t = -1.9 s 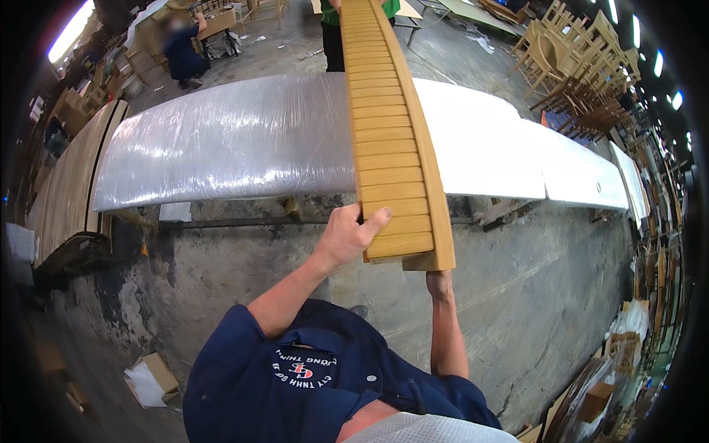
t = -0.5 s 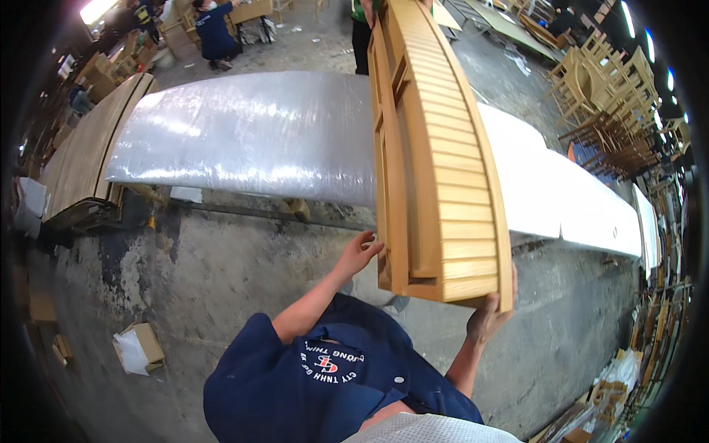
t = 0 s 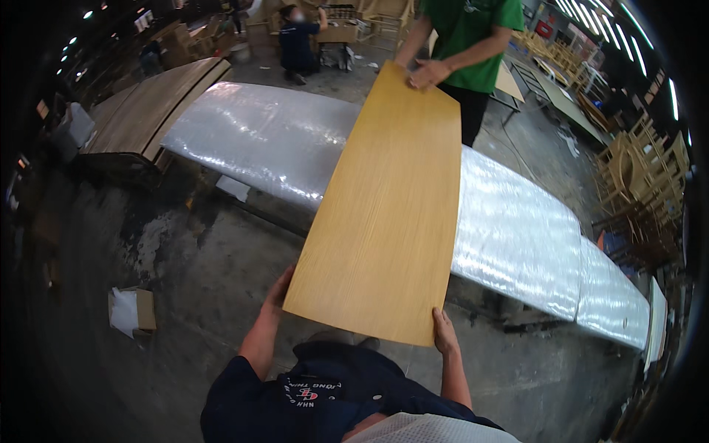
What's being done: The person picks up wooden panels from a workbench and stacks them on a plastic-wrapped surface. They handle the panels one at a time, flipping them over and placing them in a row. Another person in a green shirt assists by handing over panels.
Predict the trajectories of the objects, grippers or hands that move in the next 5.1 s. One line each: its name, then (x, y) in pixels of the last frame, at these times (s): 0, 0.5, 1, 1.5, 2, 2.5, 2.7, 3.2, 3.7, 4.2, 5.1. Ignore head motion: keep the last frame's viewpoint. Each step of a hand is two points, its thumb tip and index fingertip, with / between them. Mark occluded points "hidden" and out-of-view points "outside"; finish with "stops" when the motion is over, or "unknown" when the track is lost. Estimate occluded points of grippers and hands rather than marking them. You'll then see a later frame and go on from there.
wooden tabletop with ribbed side: (388, 205) (359, 205) (366, 188) (366, 186) (360, 171) (404, 137) stops
roll of tape: (625, 322) (625, 322) (625, 322) (625, 322) (625, 322) (625, 322) (625, 322) (625, 322) (625, 322) (624, 316) (603, 354)
left hand: (292, 266)/(309, 266) (254, 241)/(267, 242) (270, 238)/(282, 240) (267, 213)/(270, 220) (378, 229)/(377, 208) (493, 319)/(492, 311) (528, 340)/(528, 334) (555, 355)/(550, 351) (610, 341)/(609, 337) (619, 320)/(618, 317) (602, 352)/(597, 354)
right hand: (434, 308)/(431, 305) (375, 292)/(370, 298) (389, 270)/(381, 277) (398, 247)/(395, 255) (380, 312)/(381, 309) (484, 387)/(478, 388) (474, 420)/(467, 421) (492, 425)/(488, 424) (577, 425)/(574, 425) (570, 428)/(568, 428) (590, 406)/(588, 406)

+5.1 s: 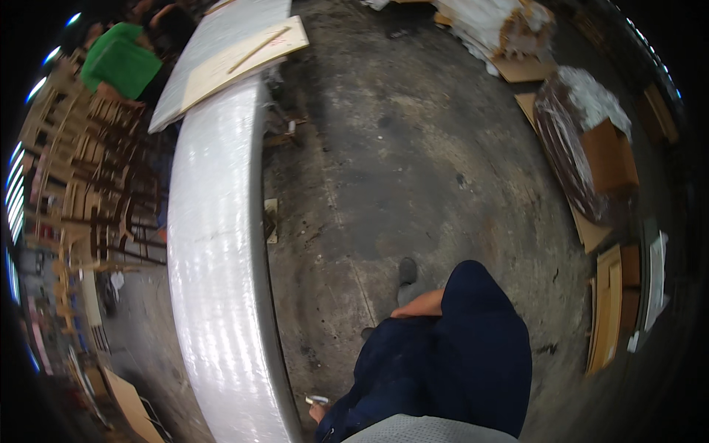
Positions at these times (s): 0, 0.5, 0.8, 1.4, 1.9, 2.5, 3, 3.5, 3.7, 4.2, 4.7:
roll of tape: (317, 400) (330, 235) (322, 207) (328, 120) (316, 198) (249, 214) hidden hidden hidden hidden hidden
left hand: (313, 397)/(321, 400) (329, 243)/(332, 252) (323, 210)/(324, 220) (331, 122)/(332, 130) (316, 201)/(319, 204) (262, 223)/(265, 224) (373, 114)/(375, 120) (339, 33)/(337, 37) (338, 7)/(336, 10) outside outside
right hand: (415, 302)/(414, 303) (430, 246)/(428, 248) (408, 209)/(406, 212) (398, 114)/(401, 117) (403, 157)/(409, 148) (400, 156)/(404, 147) (395, 126)/(398, 128) (388, 43)/(389, 49) (387, 28)/(389, 33) outside outside

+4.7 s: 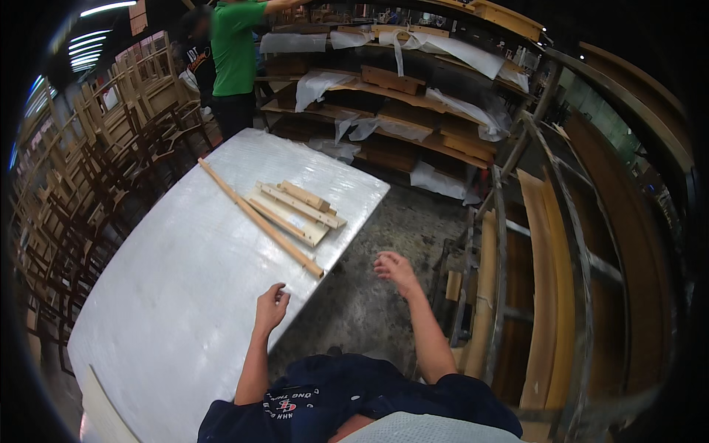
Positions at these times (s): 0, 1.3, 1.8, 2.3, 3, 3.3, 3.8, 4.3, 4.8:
wooden panel with drilled holes: hidden hidden hidden hidden (280, 18) (289, 18) (300, 115) (286, 179) (260, 228)
left hand: (288, 295)/(285, 286) (322, 138)/(318, 130) (324, 130)/(317, 122) (301, 143)/(295, 136) (275, 107)/(259, 99) (278, 63)/(269, 40) (266, 159)/(258, 144) (240, 230)/(235, 226) (238, 301)/(244, 305)

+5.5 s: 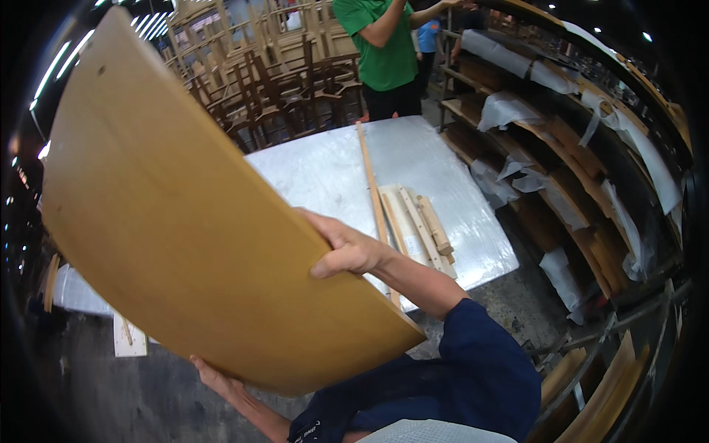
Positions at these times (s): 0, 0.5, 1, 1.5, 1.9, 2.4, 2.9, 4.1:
wooden panel with drilled holes: (199, 244) (111, 353) (82, 394) hidden hidden hidden hidden (36, 296)
left hand: (192, 358)/(198, 341) (165, 442)/(169, 432) outside unknown
right hand: (320, 275)/(270, 222) (146, 352)/(126, 332) (85, 377)/(84, 377) (62, 376)/(64, 380) (52, 364)/(52, 365) unknown

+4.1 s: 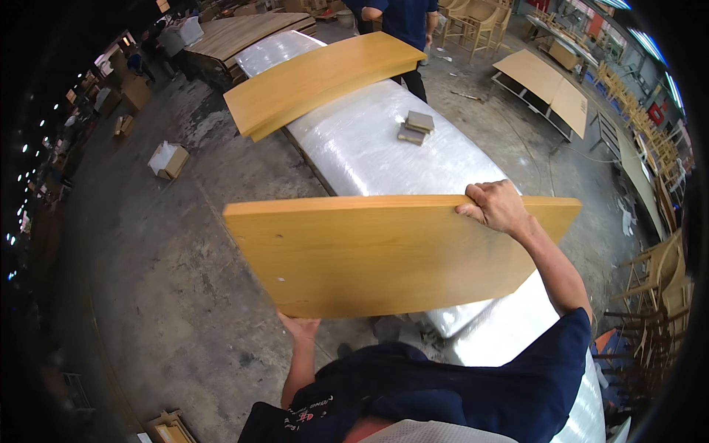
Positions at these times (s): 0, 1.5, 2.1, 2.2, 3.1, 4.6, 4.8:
wooden panel with drilled holes: (393, 253) (428, 209) (528, 336) stops
left hand: (283, 308)/(297, 291) (380, 276)/(385, 282) (297, 385)/(296, 382) (294, 378)/(293, 377) outside unknown
right hand: (456, 211)/(480, 203) (483, 219)/(496, 217) (403, 423)/(409, 421) (408, 420)/(401, 420) outside unknown

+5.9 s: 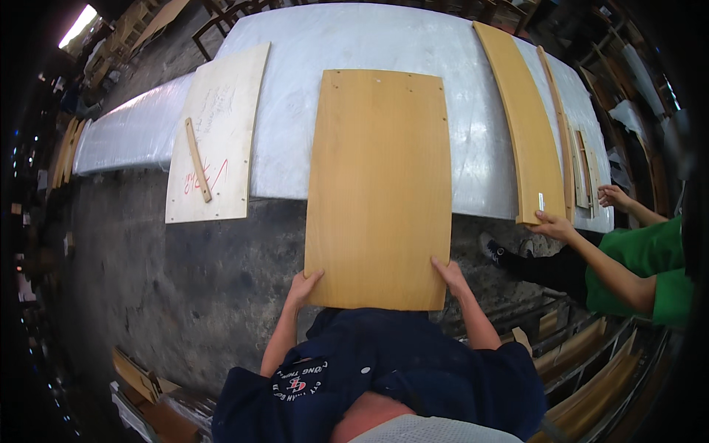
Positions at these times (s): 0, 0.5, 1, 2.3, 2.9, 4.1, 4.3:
wooden panel with drilled holes: (379, 186) (378, 185) (239, 136) (64, 258) (70, 193) (83, 165) (83, 163)
left hand: (318, 269)/(317, 269) (317, 188)/(314, 204) (191, 252)/(207, 249) (98, 336)/(99, 335) (79, 236)/(82, 233) (77, 199)/(82, 196) (75, 196)/(79, 194)
right hand: (433, 260)/(434, 262) (448, 200)/(444, 209) (334, 157)/(340, 158) (54, 247)/(52, 233) (54, 183)/(54, 172) (81, 147)/(81, 140) (83, 148)/(88, 141)

